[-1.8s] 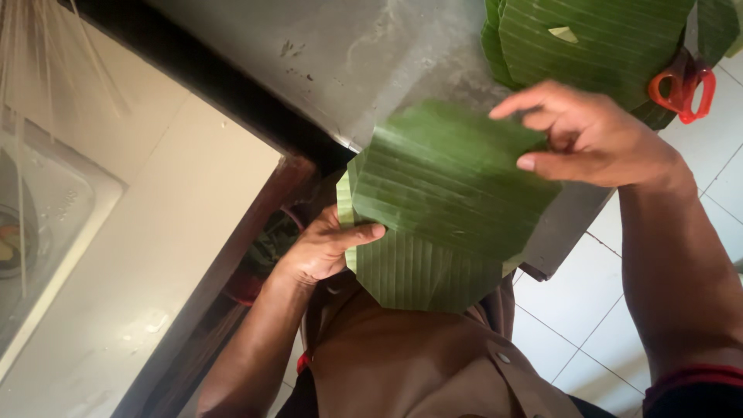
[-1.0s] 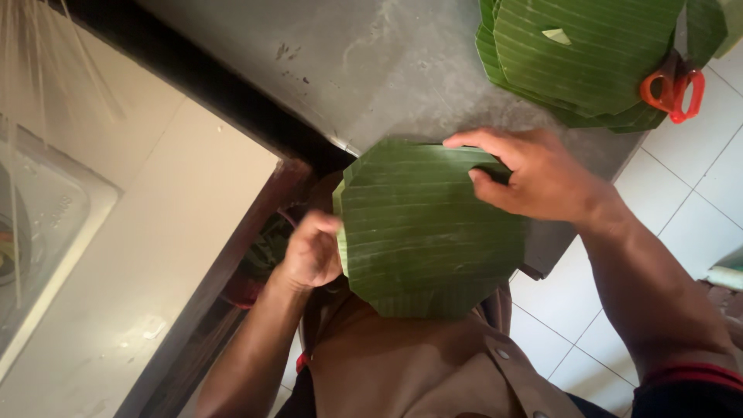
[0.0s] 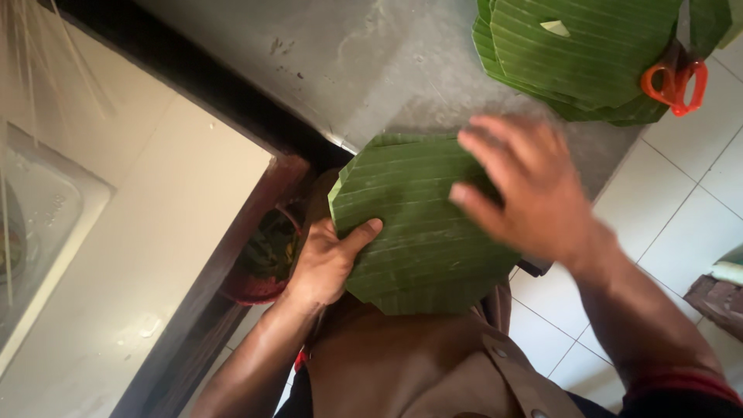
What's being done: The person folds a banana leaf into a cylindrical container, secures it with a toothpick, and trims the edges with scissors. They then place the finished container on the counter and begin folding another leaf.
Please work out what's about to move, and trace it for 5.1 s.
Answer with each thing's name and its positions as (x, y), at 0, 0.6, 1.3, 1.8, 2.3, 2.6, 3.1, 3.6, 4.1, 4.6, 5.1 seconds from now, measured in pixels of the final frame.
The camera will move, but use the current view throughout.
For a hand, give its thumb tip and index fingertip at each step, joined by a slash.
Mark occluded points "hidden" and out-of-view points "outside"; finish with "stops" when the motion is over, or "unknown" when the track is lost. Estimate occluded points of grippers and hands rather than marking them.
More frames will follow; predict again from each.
stack of trimmed banana leaves: (425, 223) (422, 216) (472, 210) (471, 201) (469, 201) (473, 200) (477, 198) (458, 188) (454, 209) (475, 216) (478, 219)
long thin bamboo stick: hidden hidden hidden hidden hidden hidden (160, 209) (180, 341) (410, 331) (562, 324) (554, 317)
left hand: (375, 224)/(387, 220) (392, 233)/(395, 216) (430, 218)/(431, 214) (437, 217)/(437, 212) (439, 217)/(435, 220) (443, 216)/(441, 215) (445, 216)/(443, 209) (433, 212)/(406, 231) (425, 228)/(430, 224) (435, 250)/(437, 240) (435, 256)/(437, 249)
right hand: (447, 205)/(453, 143) (417, 263)/(413, 195) (388, 154)/(366, 115) (135, 126)/(101, 111) (123, 89)/(100, 79) (137, 88)/(118, 88) (136, 123)/(112, 129) outside (479, 254)/(470, 233) (463, 263)/(466, 255) (465, 269)/(464, 259)

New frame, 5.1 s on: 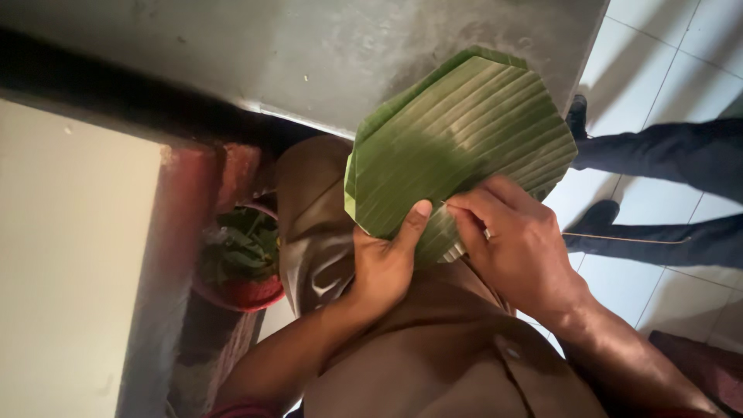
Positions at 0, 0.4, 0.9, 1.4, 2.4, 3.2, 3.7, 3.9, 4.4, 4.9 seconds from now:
stack of trimmed banana leaves: (457, 153) (461, 158) (461, 154) (463, 149) (524, 63) (487, 230) (468, 229) (467, 230) (474, 232) (484, 229)
long thin bamboo stick: (567, 235) (563, 230) (578, 263) hidden hidden (568, 330) (580, 262) (579, 284) (565, 282) (571, 270)
left hand: (422, 208)/(424, 200) (429, 214)/(426, 199) (420, 204)/(421, 190) (429, 208)/(426, 188) (453, 156)/(437, 121) (466, 248)/(462, 235) (441, 249)/(439, 235) (441, 252)/(440, 242) (442, 253)/(442, 248) (447, 252)/(438, 251)
right hand: (457, 212)/(454, 202) (453, 212)/(449, 200) (458, 213)/(457, 194) (460, 216)/(461, 201) (521, 134)/(526, 122) (594, 245)/(608, 230) (571, 267)/(562, 254) (488, 256)/(486, 248) (474, 257)/(472, 253) (472, 253)/(472, 251)

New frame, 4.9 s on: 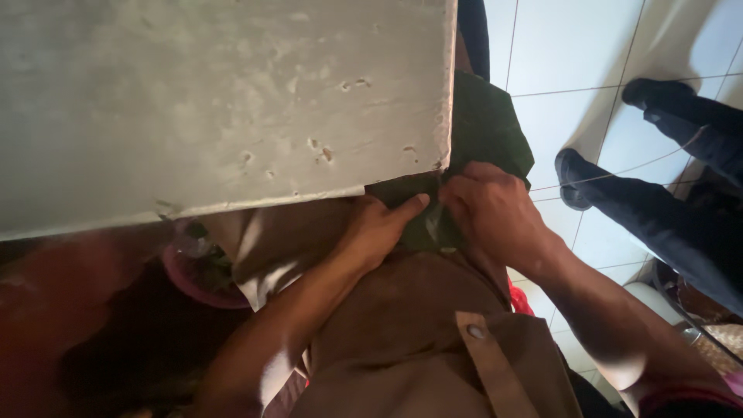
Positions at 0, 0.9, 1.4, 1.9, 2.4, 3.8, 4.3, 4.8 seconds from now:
stack of trimmed banana leaves: (459, 158) (454, 165) (455, 155) (468, 144) (509, 145) (436, 159) (443, 155) (450, 151)
long thin bamboo stick: (575, 182) (571, 206) (587, 207) (599, 222) (549, 255) (555, 241) (558, 230) (569, 217)
left hand: (424, 199)/(419, 194) (428, 191)/(434, 191) (437, 190)/(433, 170) (445, 179)/(438, 156) (429, 177)/(446, 168) (397, 198)/(401, 183) (406, 196)/(404, 177) (410, 197)/(405, 182)
right hand: (448, 198)/(448, 194) (452, 201)/(452, 193) (467, 193)/(465, 189) (480, 184)/(481, 175) (551, 194)/(552, 172) (446, 194)/(447, 184) (445, 188)/(442, 181) (436, 183)/(438, 179)

